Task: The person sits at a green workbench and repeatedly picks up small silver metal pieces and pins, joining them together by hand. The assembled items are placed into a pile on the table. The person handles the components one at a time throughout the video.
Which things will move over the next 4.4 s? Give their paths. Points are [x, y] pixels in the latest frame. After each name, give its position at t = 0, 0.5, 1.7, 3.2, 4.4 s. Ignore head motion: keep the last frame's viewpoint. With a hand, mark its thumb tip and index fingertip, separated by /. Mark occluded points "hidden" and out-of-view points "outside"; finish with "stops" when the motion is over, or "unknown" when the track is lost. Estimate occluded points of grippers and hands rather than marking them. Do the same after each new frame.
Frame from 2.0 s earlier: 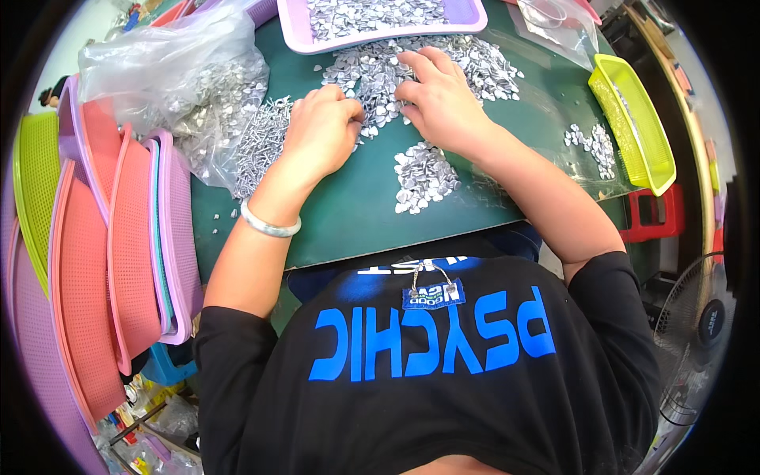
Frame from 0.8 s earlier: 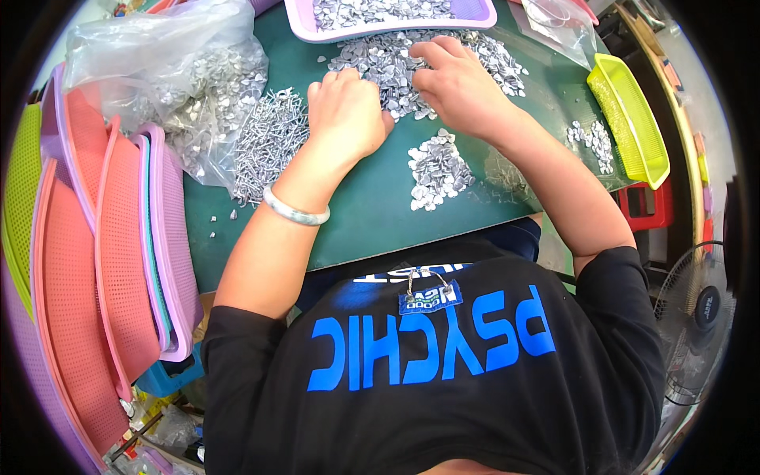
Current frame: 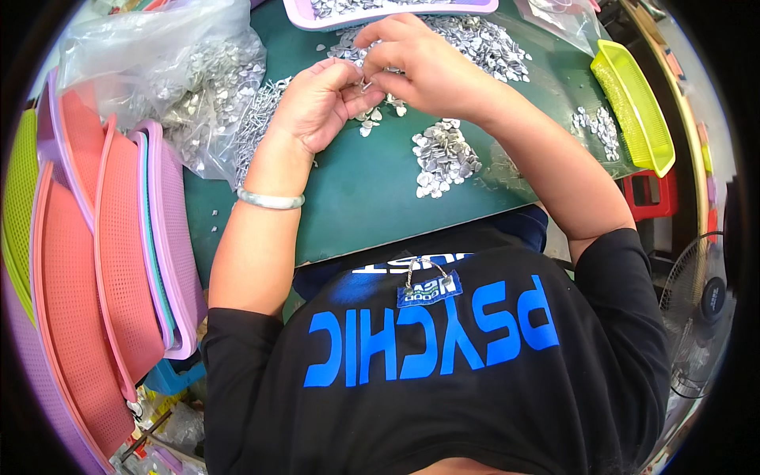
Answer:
small silver metal pin: [365, 83] [347, 69] hidden hidden hidden
left hand: [356, 66]/[364, 68] [343, 74]/[345, 61] [349, 108]/[347, 101] [305, 90]/[311, 89] [332, 112]/[337, 99]
right hand: [377, 74]/[375, 67] [400, 100]/[403, 97] [386, 106]/[384, 104] [386, 120]/[387, 119] [379, 131]/[377, 122]

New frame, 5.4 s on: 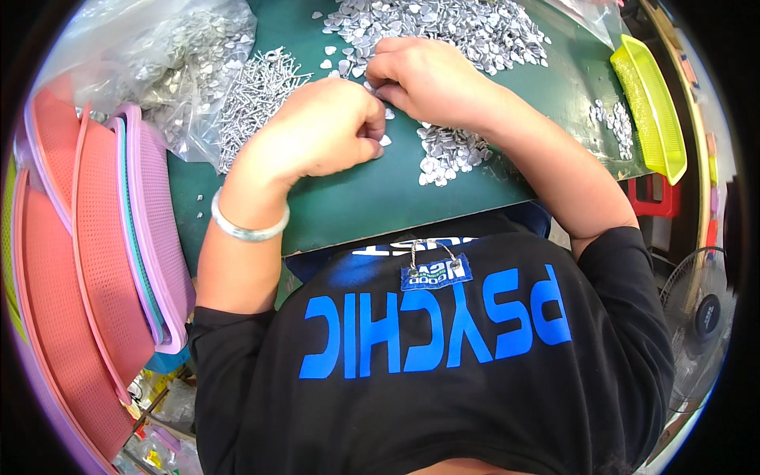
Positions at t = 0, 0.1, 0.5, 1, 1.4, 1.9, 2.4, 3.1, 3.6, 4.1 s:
silver heart-shaped piece: hidden [369, 115] [375, 130] stops
silver heart-shaped piece: [388, 114] [388, 114] [388, 114] [386, 121] [396, 131] stops
silver heart-shaped piece: hidden hidden [397, 104] [399, 120] [407, 124] stops
silver heart-shaped piece: hidden hidden [362, 95] [362, 97] [361, 101] [372, 118] [372, 118] [372, 118] [372, 118] hidden
silver heart-shaped piece: hidden hidden hidden hidden [374, 99] [383, 104] [383, 104] [383, 104] [384, 116] [384, 120]
left hand: [364, 146]/[363, 137] [351, 141]/[354, 133] [344, 116]/[345, 106] [338, 114]/[352, 104] [336, 105]/[353, 96] [342, 93]/[354, 81] [354, 74]/[352, 64] [344, 83]/[348, 78] [350, 106]/[378, 103] [358, 103]/[386, 100]
right hand: [384, 89]/[380, 82] [389, 89]/[388, 83] [427, 90]/[419, 88] [417, 116]/[403, 112] [409, 101]/[394, 98] [380, 75]/[379, 72] [392, 72]/[394, 76] [410, 84]/[391, 79] [413, 84]/[399, 78] [425, 94]/[429, 87]

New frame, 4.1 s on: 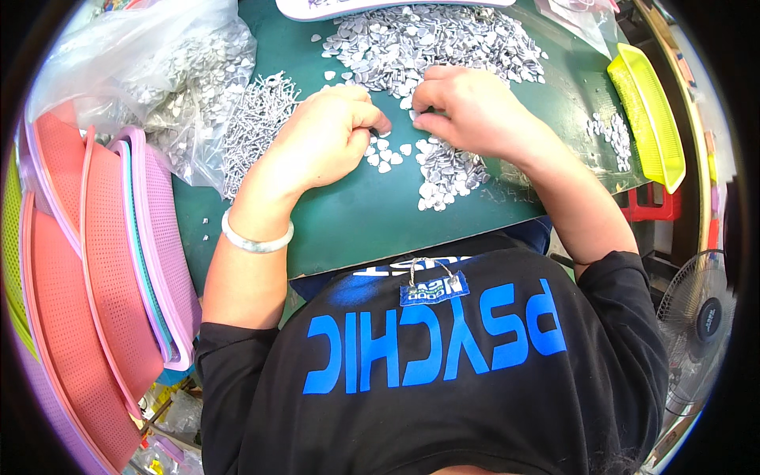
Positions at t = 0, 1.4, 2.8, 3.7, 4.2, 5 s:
left hand: [356, 127]/[384, 123] [355, 123]/[380, 116] [388, 121]/[416, 115] [406, 117]/[410, 111] [385, 122]/[400, 111] [370, 105]/[381, 98]
right hand: [422, 117]/[426, 110] [417, 123]/[415, 121] [472, 95]/[459, 92] [440, 115]/[438, 110] [437, 120]/[435, 114] [434, 117]/[428, 118]

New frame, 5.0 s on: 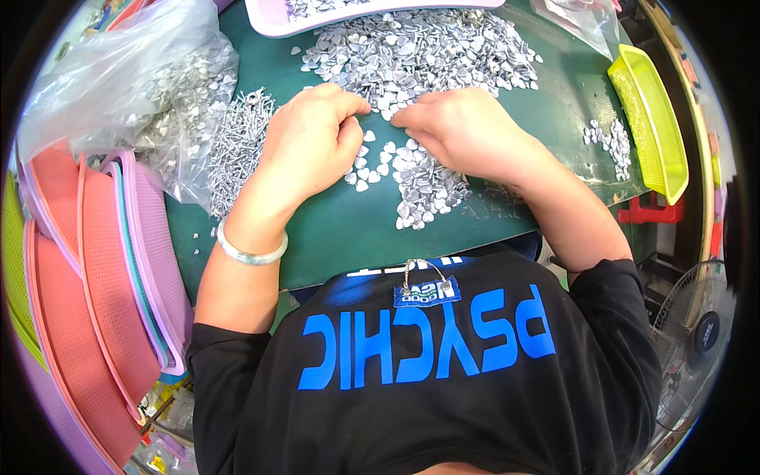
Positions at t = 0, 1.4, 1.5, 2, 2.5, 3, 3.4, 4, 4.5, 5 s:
left hand: [349, 120]/[362, 111] [378, 116]/[375, 111] [375, 123]/[375, 119] [358, 132]/[367, 128] [361, 128]/[371, 119] [344, 125]/[360, 118] [358, 147]/[384, 136] [361, 145]/[385, 139] [375, 119]/[381, 111] [358, 128]/[374, 119]
right hand: [416, 130]/[412, 130] [424, 83]/[412, 86] [419, 113]/[406, 104] [414, 124]/[404, 120] [404, 130]/[400, 124] [427, 116]/[417, 109] [426, 130]/[413, 127] [413, 119]/[403, 116] [419, 125]/[407, 118] [421, 111]/[407, 101]

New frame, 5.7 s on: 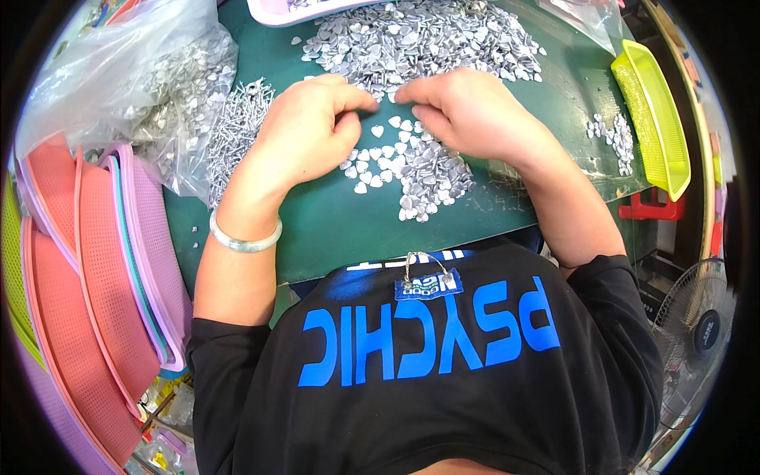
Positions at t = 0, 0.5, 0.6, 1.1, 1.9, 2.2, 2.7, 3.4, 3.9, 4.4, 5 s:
left hand: [349, 113]/[370, 104] [342, 107]/[356, 97] [338, 106]/[351, 98] [340, 122]/[362, 110] [344, 120]/[369, 109] [357, 125]/[391, 111] [355, 121]/[383, 115] [362, 111]/[386, 103] [389, 111]/[401, 102] [395, 107]/[397, 103] [395, 98]/[399, 90]
right hand: [421, 110]/[402, 99] [416, 111]/[397, 107] [415, 120]/[397, 115] [405, 103]/[402, 104] [421, 112]/[415, 104] [422, 110]/[417, 106] [432, 106]/[419, 97] [432, 103]/[417, 94] [438, 108]/[436, 105] [425, 110]/[418, 101] [445, 54]/[430, 48]

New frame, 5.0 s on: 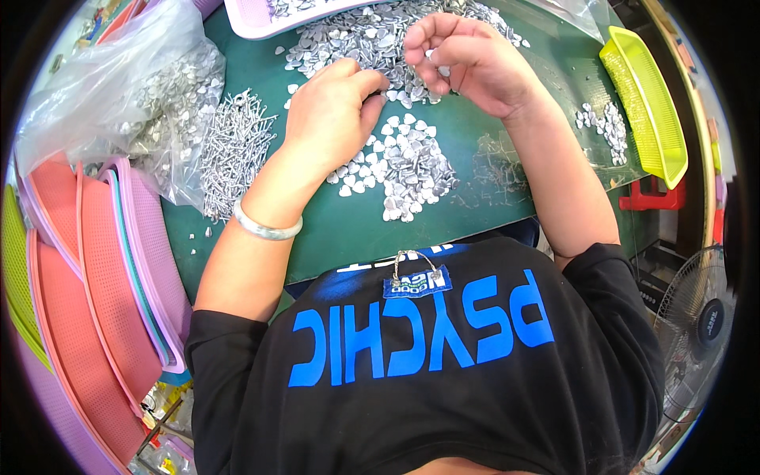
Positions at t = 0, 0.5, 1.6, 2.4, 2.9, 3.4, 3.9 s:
left hand: [378, 101]/[381, 93] [374, 99]/[377, 89] [342, 110]/[353, 103] [352, 144]/[387, 140] [356, 122]/[391, 106] [357, 119]/[389, 105] [362, 118]/[393, 109]
right hand: [421, 54]/[406, 48] [399, 94]/[397, 93] [421, 99]/[408, 93] [431, 113]/[417, 105] [439, 121]/[421, 117] [440, 102]/[426, 94] [441, 100]/[427, 93]

